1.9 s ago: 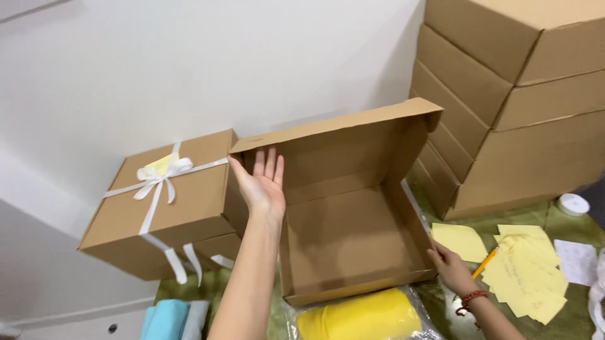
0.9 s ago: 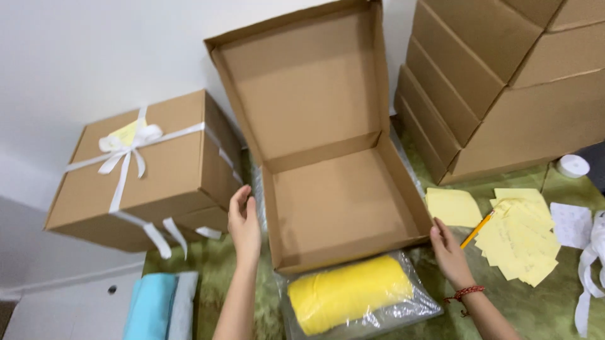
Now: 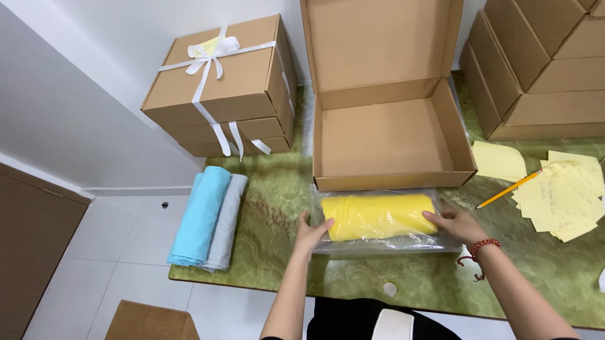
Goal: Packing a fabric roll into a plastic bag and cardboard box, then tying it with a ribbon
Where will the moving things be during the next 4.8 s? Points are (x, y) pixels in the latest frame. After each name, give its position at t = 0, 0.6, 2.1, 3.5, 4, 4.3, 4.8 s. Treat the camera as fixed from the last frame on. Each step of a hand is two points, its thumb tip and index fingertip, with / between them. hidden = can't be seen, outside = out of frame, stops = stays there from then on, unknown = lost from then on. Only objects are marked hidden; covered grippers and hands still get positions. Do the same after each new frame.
brown cardboard mailer box: (383, 115) (383, 115) (383, 115) (393, 103) (397, 129) (395, 136) (389, 150)
yellow fabric roll in clear plastic bag: (378, 217) (374, 245) (381, 134) (382, 140) (382, 140) hidden hidden
left hand: (336, 218)/(306, 213) (333, 248)/(323, 250) (349, 137)/(331, 145) (282, 75)/(274, 62) (273, 101)/(279, 87) (292, 126)/(302, 120) (324, 175)/(310, 162)
right hand: (423, 214)/(435, 218) (423, 255)/(430, 252) (421, 140)/(437, 128) (477, 57)/(473, 52) (503, 112)/(497, 116) (495, 163)/(493, 168) (472, 201)/(468, 211)

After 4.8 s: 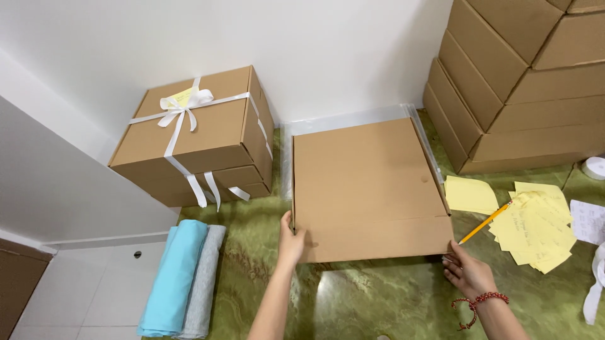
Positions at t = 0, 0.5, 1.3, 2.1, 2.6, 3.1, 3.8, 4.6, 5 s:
brown cardboard mailer box: (367, 189) (366, 185) (364, 186) (371, 205) (375, 199) (366, 157) (363, 150) (359, 153) (357, 152)
left hand: (304, 225)/(289, 211) (299, 219)/(293, 217) (302, 202)/(289, 198) (278, 213)/(282, 200) (249, 180)/(264, 173) (276, 175)/(250, 154) (274, 170)/(246, 156) (226, 164)/(240, 139) (269, 169)/(251, 151)
right hand: (452, 241)/(449, 250) (442, 199)/(442, 199) (429, 184)/(422, 182) (467, 190)/(456, 202) (495, 161)/(464, 180) (455, 162)/(456, 134) (439, 153)/(450, 119) (447, 149)/(470, 101) (460, 135)/(458, 127)

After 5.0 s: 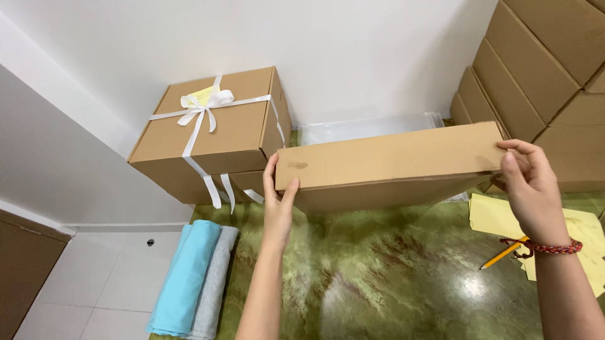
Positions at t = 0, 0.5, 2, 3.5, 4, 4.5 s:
brown cardboard mailer box: (389, 168) (392, 178) (385, 224) (382, 231) stops
long white ribbon: hidden hidden hidden outside outside (581, 295)
left hand: (293, 178)/(275, 157) (262, 195)/(273, 177) (304, 241)/(298, 218) (488, 267)/(497, 267) (566, 317)/(581, 322) (552, 296)/(567, 291)
right hand: (504, 156)/(502, 146) (539, 170)/(508, 160) (473, 236)/(467, 213) outside outside (576, 301)/(577, 301)

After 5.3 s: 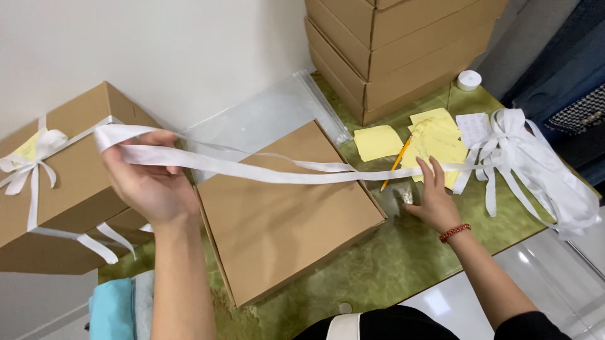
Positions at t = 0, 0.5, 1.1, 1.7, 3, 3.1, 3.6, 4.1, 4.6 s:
long white ribbon: (246, 171) (211, 227) (258, 225) (243, 213) (276, 189) (275, 222) (238, 232) (285, 204) (289, 207)
left hand: (108, 146)/(127, 146) (18, 187)/(32, 170) (241, 232)/(249, 230) (98, 276)/(101, 273) (125, 250)/(128, 252) (127, 257)/(128, 261) (144, 287)/(144, 290) (162, 265)/(165, 273) (179, 262)/(176, 256)
right hand: (402, 207)/(418, 159) (362, 183)/(353, 167) (265, 200)/(270, 210) (366, 148)/(370, 151) (388, 114)/(395, 110) (363, 148)/(367, 148) (313, 202)/(320, 204) (382, 142)/(402, 153) (358, 161)/(364, 168)

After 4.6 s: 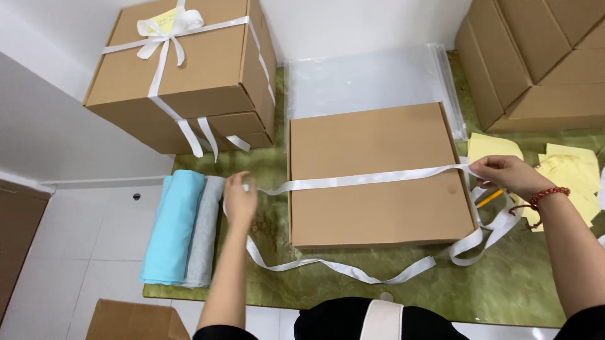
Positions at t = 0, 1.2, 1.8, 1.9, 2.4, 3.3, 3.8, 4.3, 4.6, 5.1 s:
brown cardboard mailer box: (376, 176) (376, 173) (376, 174) (376, 175) (395, 185) (390, 141) (387, 144) (389, 149) (391, 155) (392, 154)
long white ribbon: (369, 178) (376, 176) (377, 177) (376, 176) (387, 166) (474, 185) (455, 215) (400, 227) (409, 226) (411, 231)
left hand: (253, 182)/(251, 175) (286, 179)/(284, 186) (287, 184)/(291, 190) (288, 184)/(291, 189) (285, 195)/(287, 196) (272, 194)/(278, 188) (325, 217)/(321, 209) (388, 216)/(390, 207) (401, 208)/(406, 204) (414, 235)/(413, 227)
right hand: (471, 166)/(474, 176) (467, 170)/(466, 177) (461, 175)/(460, 181) (461, 176)/(459, 181) (486, 171)/(474, 171) (509, 158)/(498, 155) (472, 185)/(464, 183) (407, 228)/(384, 224) (389, 234)/(374, 223) (372, 243)/(354, 241)

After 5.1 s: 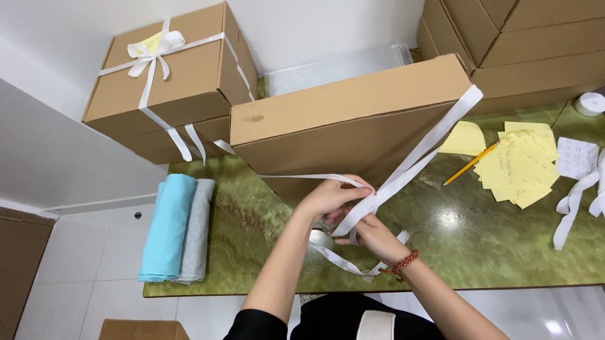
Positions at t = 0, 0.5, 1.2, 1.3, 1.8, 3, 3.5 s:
brown cardboard mailer box: (348, 130) (351, 133) (347, 132) (350, 131) (357, 129) (358, 129) (362, 127)
long white ribbon: (373, 198) (375, 199) (362, 187) (362, 192) (362, 211) (370, 192) (358, 189)
left hand: (372, 198)/(374, 194) (371, 202)/(372, 199) (358, 185)/(363, 190) (359, 188)/(364, 191) (364, 217)/(363, 215) (368, 191)/(367, 190) (365, 198)/(364, 195)
right hand: (343, 214)/(328, 215) (332, 231)/(321, 221) (467, 254)/(453, 241) (463, 214)/(446, 218) (430, 165)/(417, 163) (359, 191)/(357, 202) (343, 189)/(352, 185)

